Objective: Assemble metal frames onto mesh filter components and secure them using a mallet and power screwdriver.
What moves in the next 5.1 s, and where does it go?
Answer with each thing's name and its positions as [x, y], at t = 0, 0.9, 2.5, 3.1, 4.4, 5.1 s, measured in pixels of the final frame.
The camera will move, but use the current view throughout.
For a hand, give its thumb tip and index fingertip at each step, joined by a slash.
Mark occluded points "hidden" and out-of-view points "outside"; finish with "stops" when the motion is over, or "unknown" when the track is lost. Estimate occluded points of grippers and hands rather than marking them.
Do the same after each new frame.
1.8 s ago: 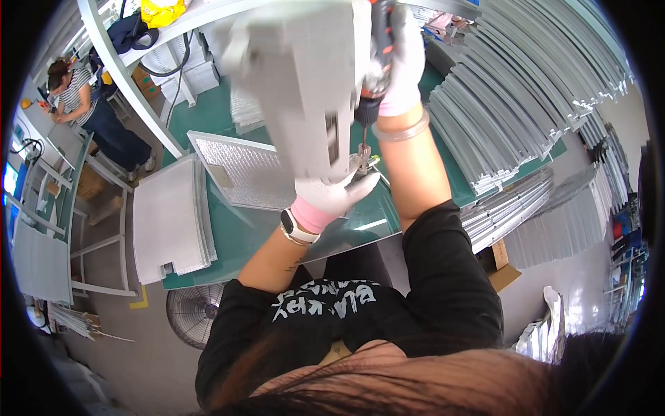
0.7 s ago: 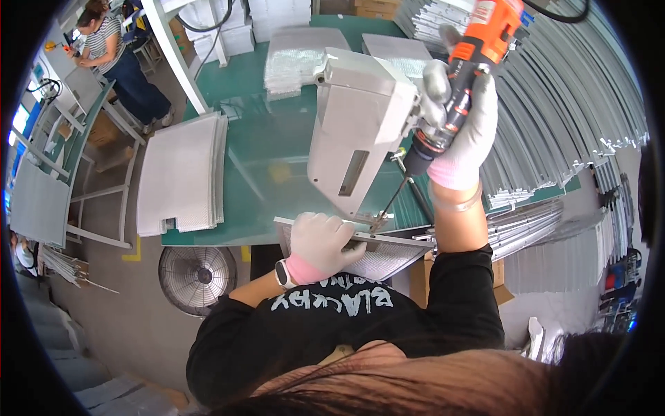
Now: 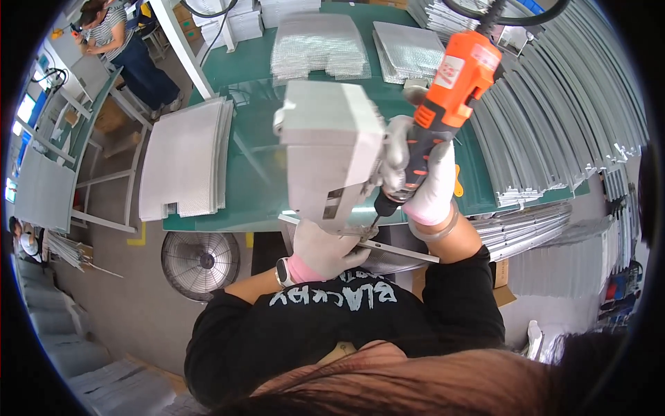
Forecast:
orange power screwdriver with screw feeder: [428, 135] [430, 143] outside stops
framed mesh filter: [369, 255] [373, 257] [293, 159] [321, 115] [301, 115] [528, 137]
left hand: [362, 247]/[365, 231] [364, 251]/[365, 232] [279, 93]/[266, 92] [387, 161]/[389, 113] [381, 166]/[380, 126] [201, 161]/[183, 148]
right hand: [455, 146]/[402, 89] [457, 163]/[396, 115] [340, 213]/[316, 192] [391, 176]/[396, 151] [434, 203]/[433, 179] [568, 268]/[584, 252]

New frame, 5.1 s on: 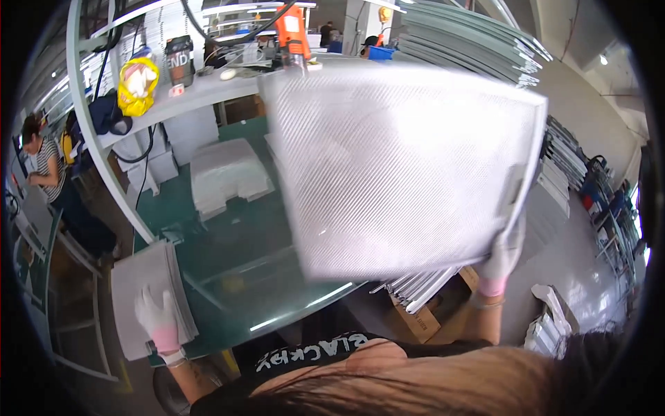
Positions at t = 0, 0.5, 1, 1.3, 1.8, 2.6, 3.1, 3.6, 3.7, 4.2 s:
framed mesh filter: [405, 172] [500, 20] [477, 16] [460, 14] hidden hidden hidden hidden hidden hidden
fine gray notched mesh sheet: [143, 296] [146, 296] [152, 292] [103, 279] [262, 279] [261, 268] stops
shiny notched mesh sheet: [229, 172] [229, 172] [229, 172] [229, 172] [229, 172] [221, 163] [245, 254] [254, 261] [256, 264] [257, 269]
left hand: [163, 299]/[144, 289] [179, 325]/[149, 320] [153, 315]/[132, 310] [95, 311]/[101, 308] [298, 323]/[282, 313] [260, 297]/[237, 276] [197, 274]/[199, 259] [238, 304]/[217, 291] stops
right hand: [497, 231]/[504, 210] [564, 49]/[568, 46] [535, 37]/[529, 35] [524, 37]/[527, 31] [320, 266]/[312, 251] [241, 157]/[242, 138] [290, 237]/[296, 207] [309, 278]/[305, 257] [308, 279]/[304, 259] [308, 285]/[305, 265]

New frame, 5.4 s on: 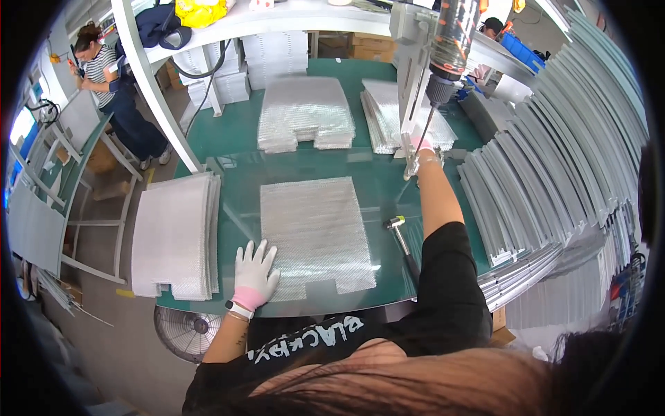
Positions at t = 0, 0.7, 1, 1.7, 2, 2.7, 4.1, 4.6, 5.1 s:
shiny notched mesh sheet: [403, 112] [296, 215] [278, 209] [318, 230] [315, 236] [315, 237] [314, 259] [316, 265] [318, 263]
olive-gray plastic latch: hidden hidden hidden hidden hidden hidden [326, 345] [329, 325] [328, 324]
left hand: [278, 272]/[273, 248] [307, 266]/[303, 240] [287, 275]/[286, 254] [290, 266]/[265, 234] [290, 264]/[269, 237] [287, 264]/[263, 231] [303, 312]/[313, 313] [305, 315]/[314, 314] [309, 317]/[317, 316]
right hand: [399, 131]/[413, 130] [329, 290]/[356, 243] [336, 278]/[334, 275] [365, 256]/[389, 216] [354, 253]/[374, 218] [360, 235]/[365, 223] [334, 339]/[330, 332] [334, 319]/[329, 321] [333, 317]/[329, 323]

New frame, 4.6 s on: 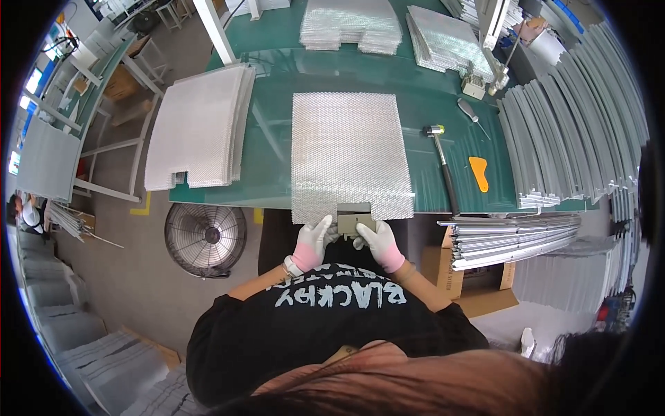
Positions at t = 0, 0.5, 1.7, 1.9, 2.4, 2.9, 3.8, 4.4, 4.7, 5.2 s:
shiny notched mesh sheet: [348, 156] [351, 155] [363, 170] [360, 175] [366, 167] [355, 132] [355, 132] [355, 132] [355, 132] [366, 114]
olive-gray plastic latch: [355, 225] [354, 223] [379, 235] [383, 236] [374, 221] [350, 177] [350, 177] [350, 177] [350, 177] [341, 149]
bendable aluminum frame strip: hidden hidden hidden hidden hidden [449, 229] [408, 219] [430, 265] [405, 237] [397, 213]
left hand: [327, 218]/[337, 219] [331, 220]/[339, 222] [380, 212]/[392, 180] [384, 222]/[395, 194] [371, 199]/[385, 183] [367, 245]/[377, 227] [245, 198]/[270, 198] [295, 195]/[309, 202] [323, 219]/[322, 201] [387, 169]/[386, 162]
right hand: [358, 225]/[351, 228] [356, 223]/[351, 230] [392, 224]/[378, 224] [395, 223]/[385, 223] [371, 237]/[370, 228] [364, 250]/[358, 244] [502, 233]/[495, 227] [510, 144]/[496, 151] [411, 149]/[404, 154] [398, 205]/[407, 183]

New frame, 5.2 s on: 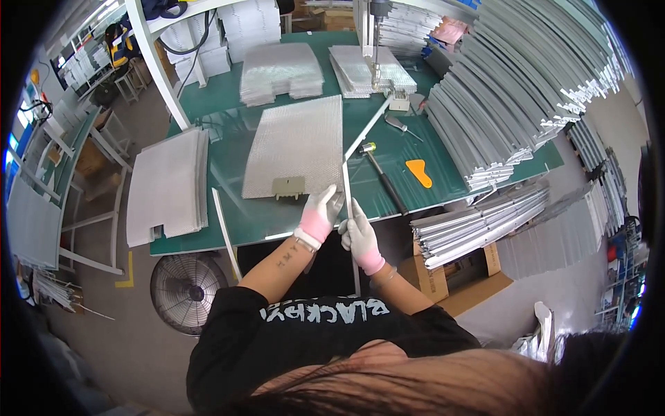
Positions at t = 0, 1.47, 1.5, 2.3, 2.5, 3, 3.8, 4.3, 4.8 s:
shiny notched mesh sheet: [297, 148] [279, 151] [279, 150] [246, 114] [239, 61] [262, 12] [265, 122] [272, 151] [257, 137]
olive-gray plastic latch: [289, 186] [292, 183] [293, 183] [279, 212] [265, 165] [275, 124] [279, 187] [284, 202] [273, 186]
bendable aluminum frame strip: [351, 229] [361, 225] [362, 225] [362, 225] [353, 202] [344, 169] [350, 157] [354, 160] [349, 145]
left hand: [333, 193]/[330, 188] [242, 194]/[240, 178] [244, 193]/[243, 177] [201, 234]/[205, 235] [179, 186]/[178, 183] [206, 139]/[201, 133] [210, 158]/[207, 143] [221, 181]/[221, 162] [198, 154]/[194, 141]
right hand: [350, 221]/[354, 201] [337, 176]/[336, 175] [340, 176]/[338, 175] [354, 192]/[343, 176] [349, 141]/[356, 152] [346, 113]/[360, 127] [349, 125]/[347, 120] [349, 158]/[345, 149] [364, 115]/[361, 109]

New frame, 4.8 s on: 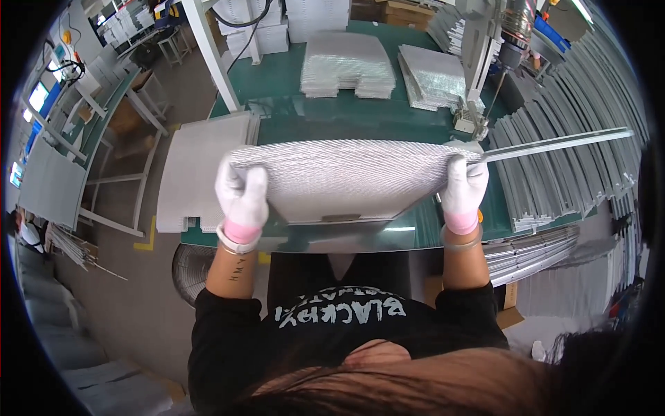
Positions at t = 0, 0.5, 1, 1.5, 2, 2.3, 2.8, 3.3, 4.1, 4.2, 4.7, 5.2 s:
shiny notched mesh sheet: [348, 182] [352, 178] [343, 185] [349, 277] [350, 283] [347, 283] [344, 263] [350, 176] [342, 246] [344, 229] [356, 173] [355, 177]
olive-gray plastic latch: [341, 217] [341, 221] [337, 216] [339, 223] [339, 224] [345, 221] [349, 210] [339, 199] [335, 204] [335, 203] [350, 212] [353, 220]
bendable aluminum frame strip: [434, 193] [435, 192] [426, 192] [421, 241] [423, 253] [422, 253] [422, 227] [428, 173] [415, 215] [417, 209] [435, 185] [440, 186]
left hand: [256, 165]/[252, 148] [258, 160]/[256, 150] [253, 173]/[253, 165] [291, 289]/[311, 272] [283, 239]/[295, 229] [323, 246]/[336, 226] [312, 224]/[341, 226] [256, 177]/[255, 165] [279, 285]/[280, 275] [273, 247]/[272, 246] [275, 160]/[275, 146] [279, 155]/[280, 142]
right hand: [451, 156]/[448, 149] [453, 155]/[452, 148] [444, 164]/[445, 158] [449, 295]/[444, 284] [444, 302]/[442, 292] [434, 309]/[436, 299] [445, 269]/[443, 255] [437, 153]/[435, 148] [451, 251]/[445, 238] [450, 229]/[440, 216] [437, 145]/[475, 123] [448, 153]/[445, 132]

